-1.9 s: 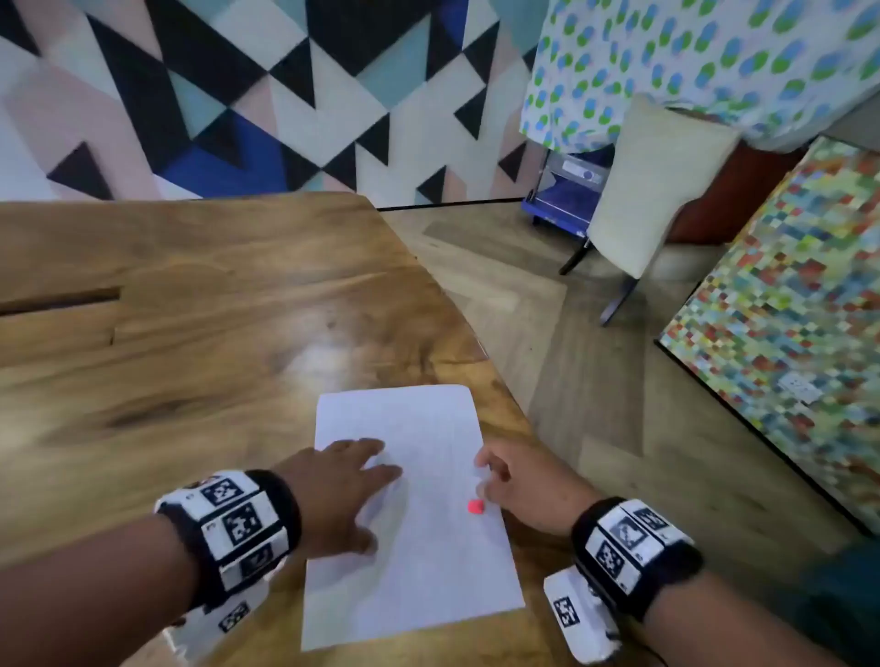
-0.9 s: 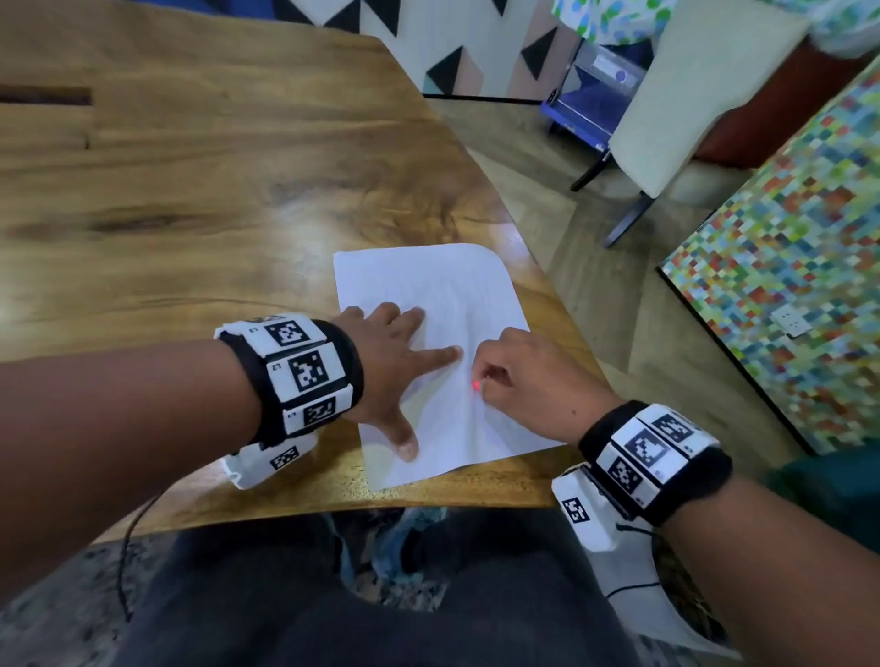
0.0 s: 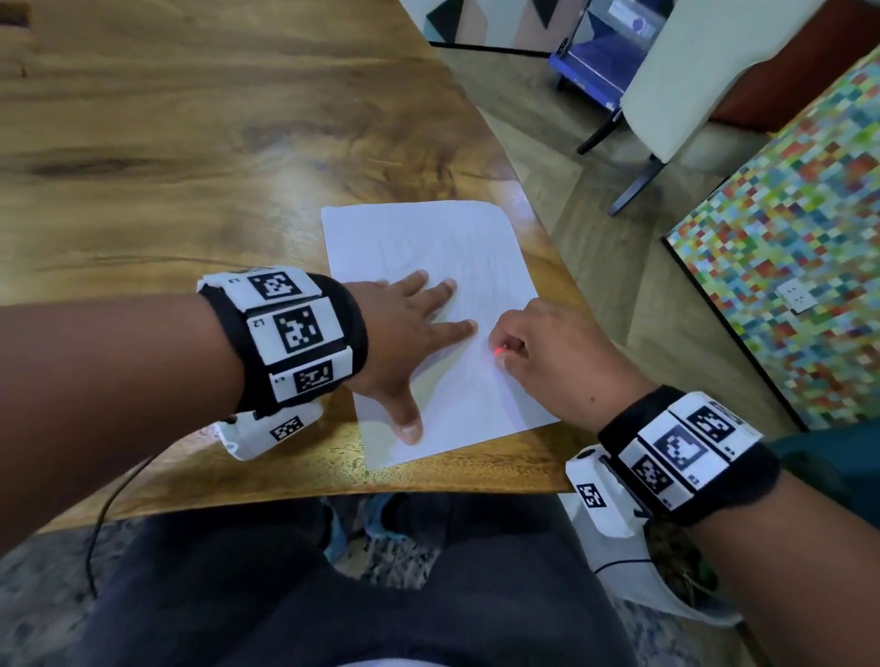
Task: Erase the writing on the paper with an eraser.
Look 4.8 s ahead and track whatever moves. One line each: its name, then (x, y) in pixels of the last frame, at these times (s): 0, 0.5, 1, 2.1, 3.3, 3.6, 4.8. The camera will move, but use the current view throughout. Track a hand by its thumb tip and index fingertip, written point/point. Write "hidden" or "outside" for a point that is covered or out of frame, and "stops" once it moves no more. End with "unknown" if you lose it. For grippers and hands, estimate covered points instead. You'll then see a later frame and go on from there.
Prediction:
small pink eraser: (498, 352) (471, 383) (452, 406) hidden (478, 341) (443, 386) (468, 344)
left hand: (415, 435)/(472, 313) (413, 438)/(471, 314) (414, 438)/(469, 316) (412, 438)/(467, 315) (396, 451)/(457, 317) (394, 452)/(455, 319) (392, 424)/(424, 286)
right hand: (500, 346)/(494, 346) (474, 366)/(472, 378) (456, 389)/(457, 402) (466, 356)/(472, 363) (484, 328)/(484, 340) (445, 375)/(453, 382) (478, 334)/(483, 346)

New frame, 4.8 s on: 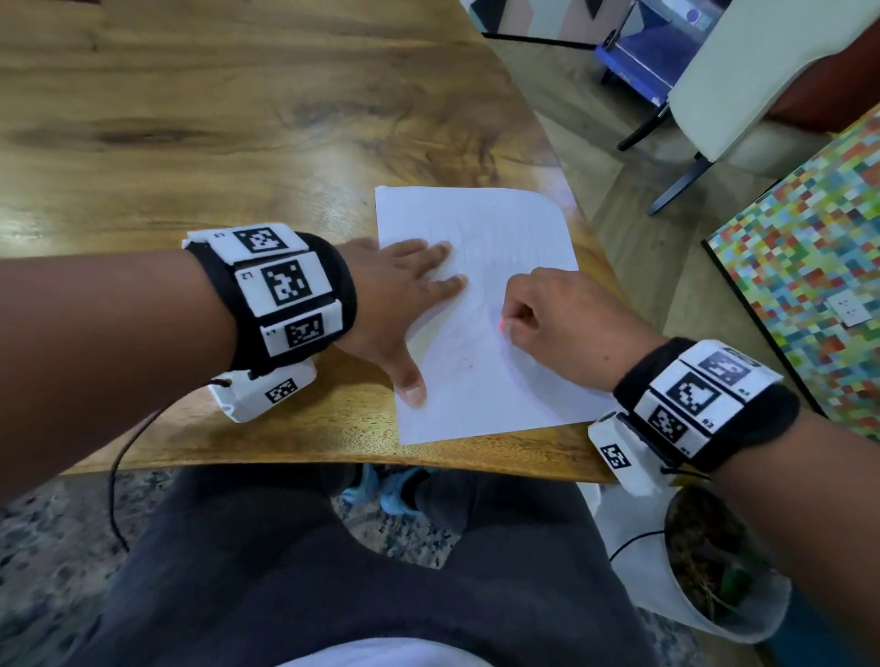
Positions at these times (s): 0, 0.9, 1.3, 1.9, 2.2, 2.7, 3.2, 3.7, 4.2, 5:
white sheet of paper: (490, 308) (508, 325) (509, 323) (506, 329) stops
small pink eraser: (503, 326) (462, 356) (442, 372) (498, 319) (454, 377) (486, 359) hidden hidden hidden (520, 311)
left hand: (424, 400)/(461, 267) (440, 420)/(469, 279) (437, 421)/(469, 279) (438, 422)/(480, 287) (436, 424)/(481, 288) (434, 424)/(487, 294) stops
right hand: (514, 318)/(518, 329) (457, 362)/(466, 370) (447, 368)/(456, 375) (508, 309)/(511, 321) (459, 369)/(468, 376) (491, 346)/(500, 354) (528, 326)/(531, 338) (548, 312)/(547, 326) (536, 295)/(539, 307) (532, 297)/(530, 308)

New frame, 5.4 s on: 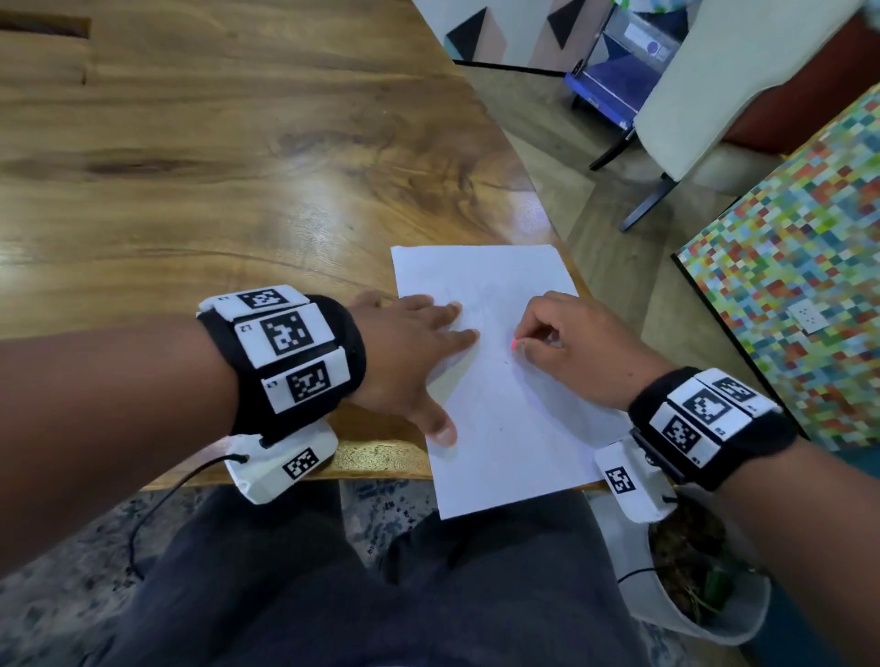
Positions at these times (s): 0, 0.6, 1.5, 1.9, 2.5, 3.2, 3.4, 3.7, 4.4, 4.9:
small pink eraser: (514, 344) (453, 399) hidden hidden (455, 351) (479, 325) (460, 350) (472, 344) (500, 330) (506, 328)
left hand: (452, 435)/(473, 321) (443, 429)/(447, 298) (445, 426)/(438, 288) (444, 427)/(440, 288) (442, 429)/(455, 302) (443, 430)/(468, 303) (442, 430)/(466, 306) (441, 431)/(472, 302) (443, 432)/(480, 305) (443, 433)/(484, 307)
right hand: (523, 342)/(528, 350) (462, 388)/(469, 395) (453, 340)/(456, 347) (471, 321)/(477, 328) (465, 346)/(468, 352) (490, 316)/(493, 325) (471, 349)/(472, 354) (474, 368)/(482, 372) (510, 326)/(515, 333) (515, 322)/(519, 331)

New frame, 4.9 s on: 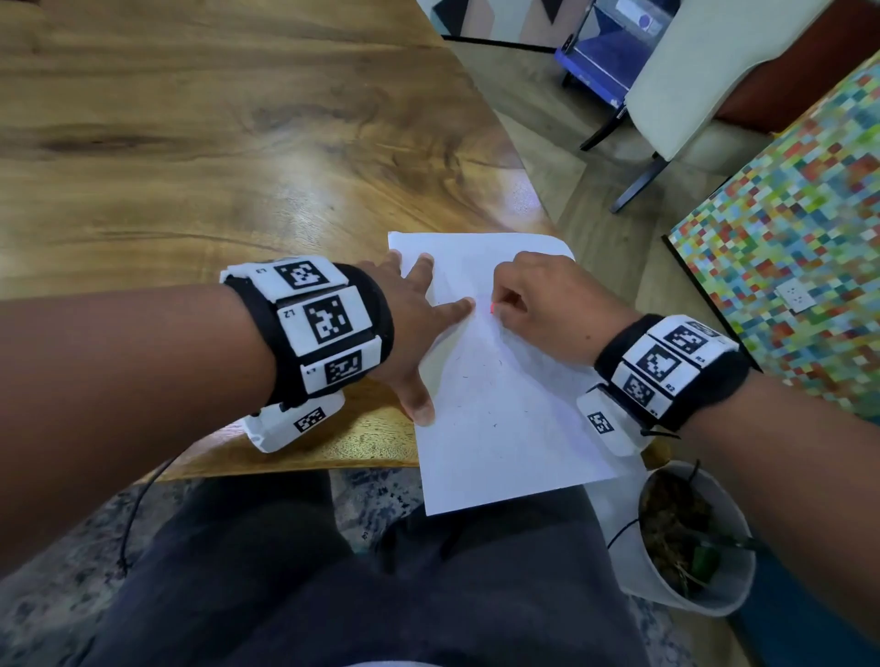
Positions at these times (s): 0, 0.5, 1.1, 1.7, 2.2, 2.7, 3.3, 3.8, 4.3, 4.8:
white sheet of paper: (500, 363) (501, 364) (502, 365) (501, 365) (502, 365) (525, 401) stops
small pink eraser: (494, 311) (494, 326) (485, 376) (514, 328) (524, 294) (495, 331) (457, 347) (467, 352) (457, 347) (482, 329)
left hand: (430, 419)/(471, 290) (431, 420)/(479, 293) (433, 418)/(481, 293) (434, 420)/(488, 298) (430, 415)/(473, 294) (447, 398)/(438, 274) (451, 405)/(437, 271) (446, 404)/(439, 273) (446, 405)/(455, 276) (449, 408)/(459, 281)
right hand: (502, 305)/(507, 313) (505, 320)/(511, 329) (499, 370)/(508, 379) (524, 325)/(528, 333) (536, 290)/(542, 299) (505, 326)/(510, 334) (467, 340)/(474, 346) (475, 349)/(480, 359) (467, 343)/(477, 350) (492, 325)/(498, 330)

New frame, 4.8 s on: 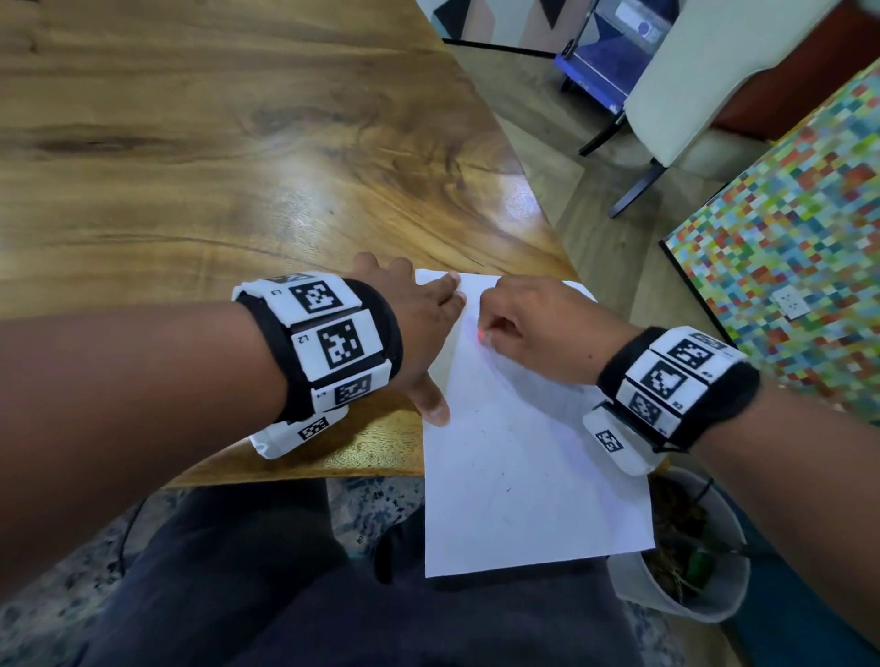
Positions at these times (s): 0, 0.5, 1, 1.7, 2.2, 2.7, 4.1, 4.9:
small pink eraser: (481, 336) (485, 341) (493, 343) (516, 304) (517, 304) (525, 313) hidden (543, 315)
left hand: (448, 415)/(459, 287) (442, 413)/(461, 291) (440, 421)/(476, 296) (443, 423)/(478, 293) (441, 419)/(486, 298) (436, 419)/(487, 300) (462, 418)/(507, 306) (464, 421)/(516, 314)
right hand: (492, 332)/(497, 337) (492, 332)/(501, 340) (501, 337)/(509, 344) (526, 297)/(528, 304) (526, 296)/(531, 306) (534, 309)/(541, 318) (524, 366)/(533, 374) (551, 312)/(557, 320)

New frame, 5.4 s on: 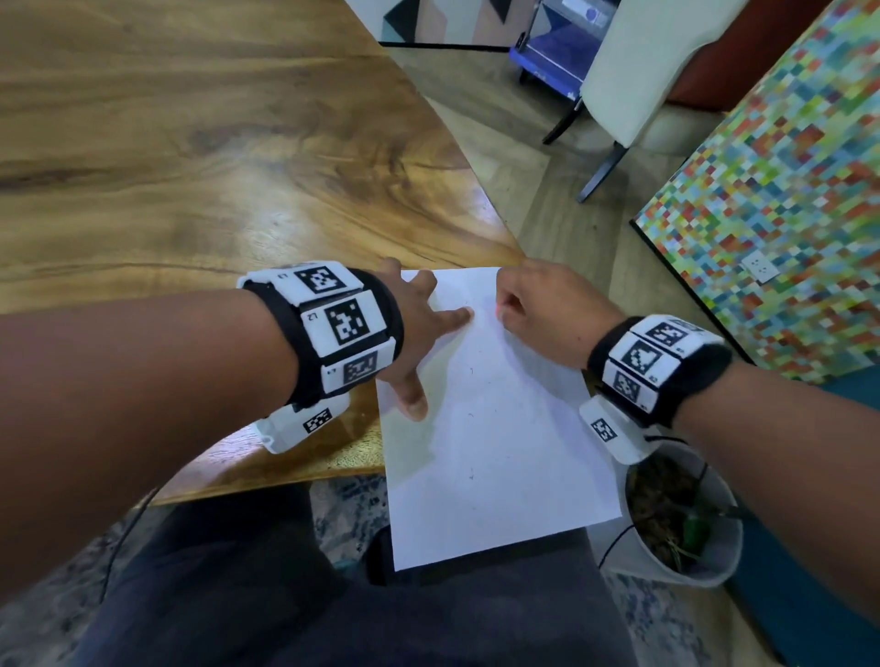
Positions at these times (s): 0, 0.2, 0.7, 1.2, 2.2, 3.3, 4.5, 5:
small pink eraser: (489, 314) (488, 319) (484, 331) (503, 299) (505, 293) (510, 297) (511, 321) (503, 332)
left hand: (425, 413)/(472, 304) (424, 414)/(470, 302) (421, 417)/(465, 304) (419, 415)/(470, 307) (456, 399)/(477, 292) (448, 397)/(493, 299) (490, 414)/(495, 296) (487, 415)/(493, 300)
right hand: (506, 305)/(510, 314) (488, 351)/(498, 356) (491, 320)/(498, 330) (512, 291)/(515, 299) (509, 287)/(514, 294) (514, 290)/(519, 295) (519, 315)/(524, 319) (507, 330)/(513, 331)

